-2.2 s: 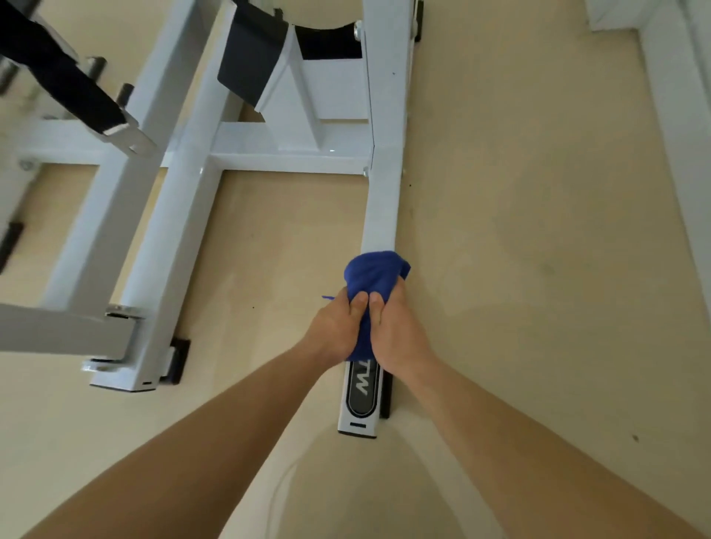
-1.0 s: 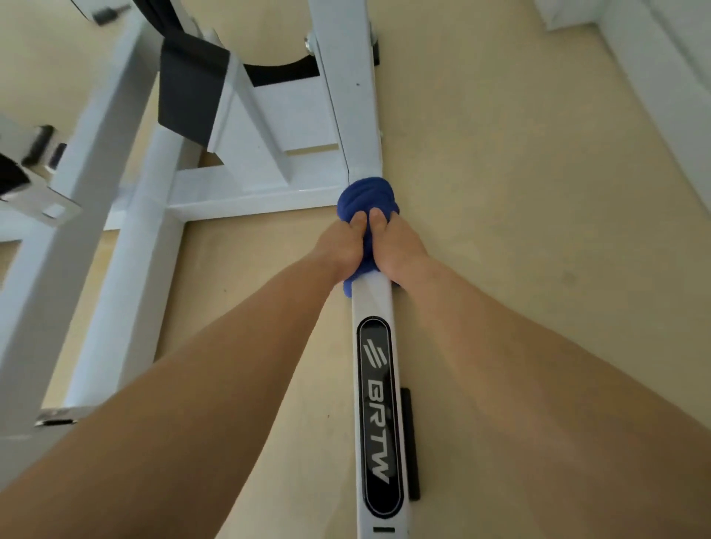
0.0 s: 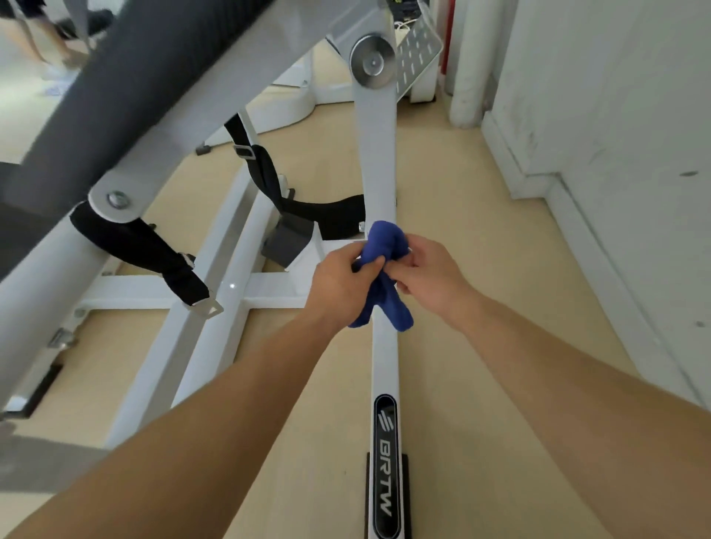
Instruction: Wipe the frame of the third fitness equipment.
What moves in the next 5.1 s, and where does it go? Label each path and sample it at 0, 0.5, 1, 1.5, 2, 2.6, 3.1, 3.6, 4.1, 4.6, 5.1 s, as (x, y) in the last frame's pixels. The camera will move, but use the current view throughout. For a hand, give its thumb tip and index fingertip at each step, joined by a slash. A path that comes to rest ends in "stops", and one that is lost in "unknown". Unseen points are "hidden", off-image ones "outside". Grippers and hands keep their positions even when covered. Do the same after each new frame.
blue towel: (384, 272) (376, 158) (380, 126) (379, 127) (382, 192) (383, 237) (385, 252) (386, 279) (383, 253) (383, 211) (379, 322)
left hand: (376, 254)/(383, 256) (330, 139)/(335, 132) (359, 104)/(368, 125) (353, 113)/(364, 132) (365, 191)/(365, 184) (373, 249)/(356, 225) (372, 254)/(371, 263) (373, 280)/(373, 287) (369, 243)/(372, 245) (368, 198)/(372, 211) (364, 309)/(363, 311)
right hand: (390, 268)/(384, 255) (398, 133)/(398, 130) (386, 100)/(395, 75) (387, 95)/(387, 114) (388, 181)/(393, 174) (390, 235)/(393, 225) (390, 251)/(390, 253) (386, 280)/(392, 282) (387, 255)/(385, 257) (394, 173)/(394, 192) (385, 297)/(397, 312)

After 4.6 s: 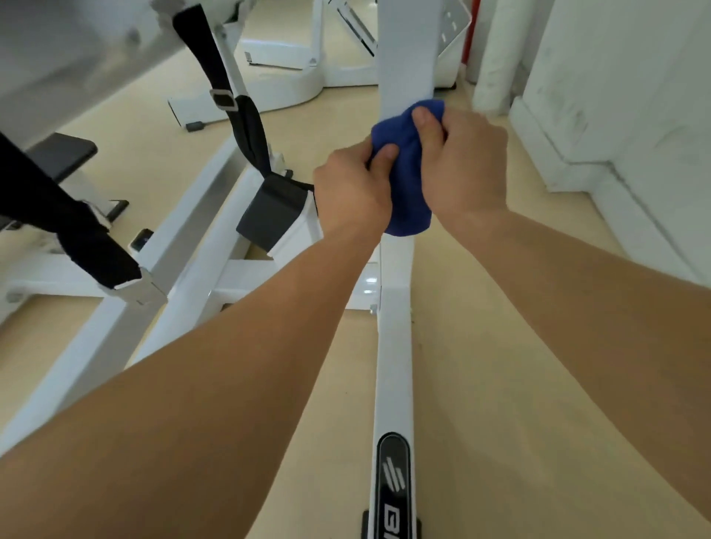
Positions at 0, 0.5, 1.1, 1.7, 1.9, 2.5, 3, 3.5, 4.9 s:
blue towel: (405, 167) (389, 329) (357, 330) (264, 278) (256, 268) (271, 280) (250, 288) (246, 286) (276, 290)
left hand: (384, 147)/(389, 167) (369, 310)/(366, 314) (357, 334)/(349, 330) (271, 281)/(275, 273) (256, 273)/(264, 267) (262, 279)/(261, 270) (240, 297)/(232, 284) (232, 284)/(239, 292) (274, 288)/(268, 295)
right hand: (427, 103)/(424, 140) (398, 296)/(415, 317) (384, 334)/(357, 317) (326, 356)/(349, 330) (329, 359)/(349, 339) (326, 360)/(349, 351) (329, 360)/(351, 353) (328, 358)/(350, 353) (327, 356)/(348, 358)

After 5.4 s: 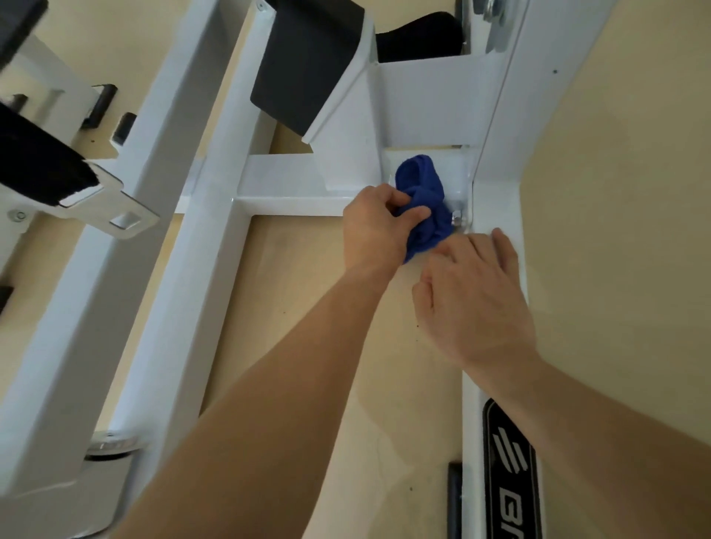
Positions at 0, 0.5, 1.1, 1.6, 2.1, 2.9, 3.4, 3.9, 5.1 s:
blue towel: (423, 203) (417, 205) (380, 194) (383, 193) (415, 185) (446, 154) (453, 179) (556, 60) (488, 177)
left hand: (419, 209)/(408, 210) (414, 208)/(401, 210) (354, 171)/(342, 175) (345, 158)/(338, 164) (390, 153)/(377, 161) (417, 109)/(414, 110) (437, 138)/(434, 139) outside (477, 173)/(462, 162)
right hand: (432, 277)/(438, 285) (435, 269)/(438, 275) (486, 295)/(491, 245) (489, 296)/(493, 248) (487, 296)/(489, 247) (487, 297)/(491, 248) stops

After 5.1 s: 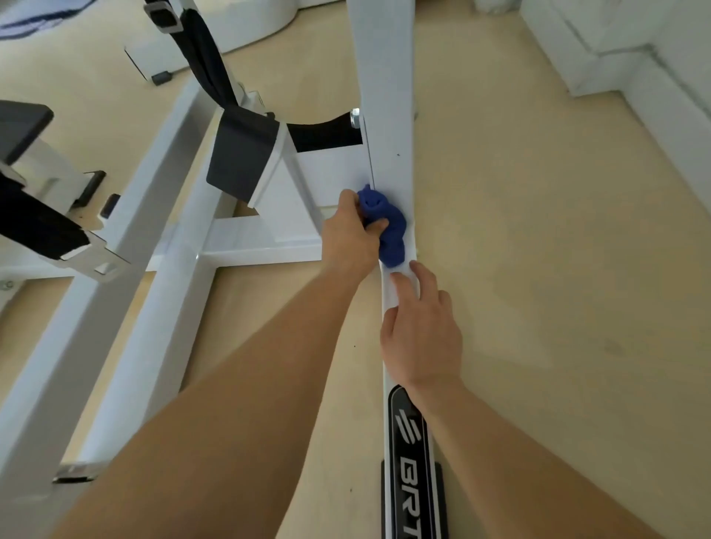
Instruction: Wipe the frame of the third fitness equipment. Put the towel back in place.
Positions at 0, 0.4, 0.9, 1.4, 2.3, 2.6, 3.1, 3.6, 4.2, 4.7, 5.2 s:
blue towel: (384, 223) (382, 94) outside (476, 523) hidden hidden hidden hidden hidden hidden hidden
left hand: (377, 221)/(364, 214) (374, 45)/(344, 34) outside (459, 527)/(371, 237) unknown
right hand: (396, 309)/(396, 276) (408, 312)/(408, 282) (513, 231)/(506, 224) outside/(510, 283) unknown

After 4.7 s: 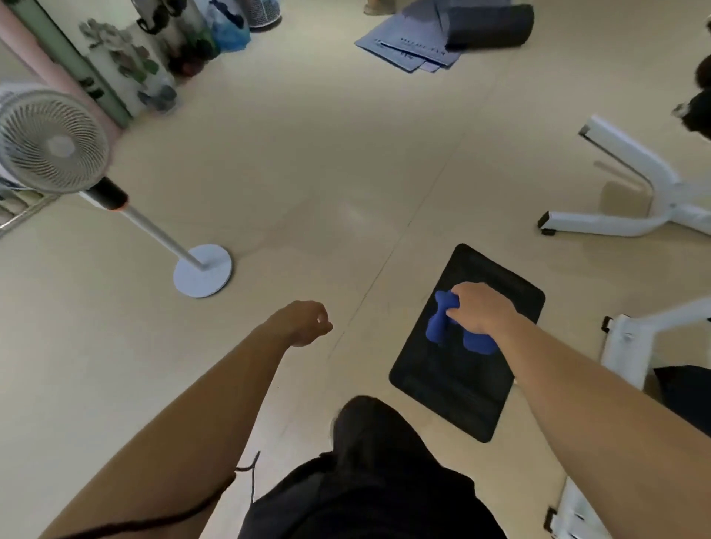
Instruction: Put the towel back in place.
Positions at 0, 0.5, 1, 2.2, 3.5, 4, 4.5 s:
blue towel: (455, 321) (449, 182) (494, 88) outside outside outside outside
left hand: (330, 324)/(325, 324) (359, 161)/(355, 167) (432, 59)/(427, 66) outside outside outside outside
right hand: (452, 308)/(457, 307) (455, 172)/(458, 176) (502, 74)/(505, 82) outside outside outside outside

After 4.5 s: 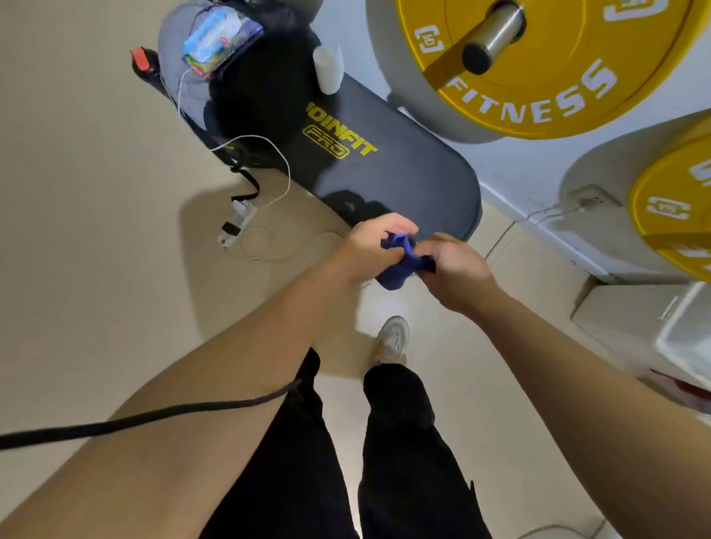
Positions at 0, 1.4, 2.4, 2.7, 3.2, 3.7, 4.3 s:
blue towel: (401, 260) (369, 220) (381, 235) (383, 239) (395, 238) (417, 183) (399, 213)
left hand: (400, 255)/(411, 236) (366, 223)/(370, 224) (388, 232)/(389, 214) (395, 240)/(385, 212) (382, 251)/(378, 240) (393, 167)/(391, 161) (367, 232)/(371, 233)
right hand: (421, 267)/(411, 267) (388, 225)/(381, 217) (382, 233)/(381, 233) (394, 245)/(389, 241) (418, 237)/(416, 240) (455, 185)/(453, 176) (418, 247)/(415, 241)

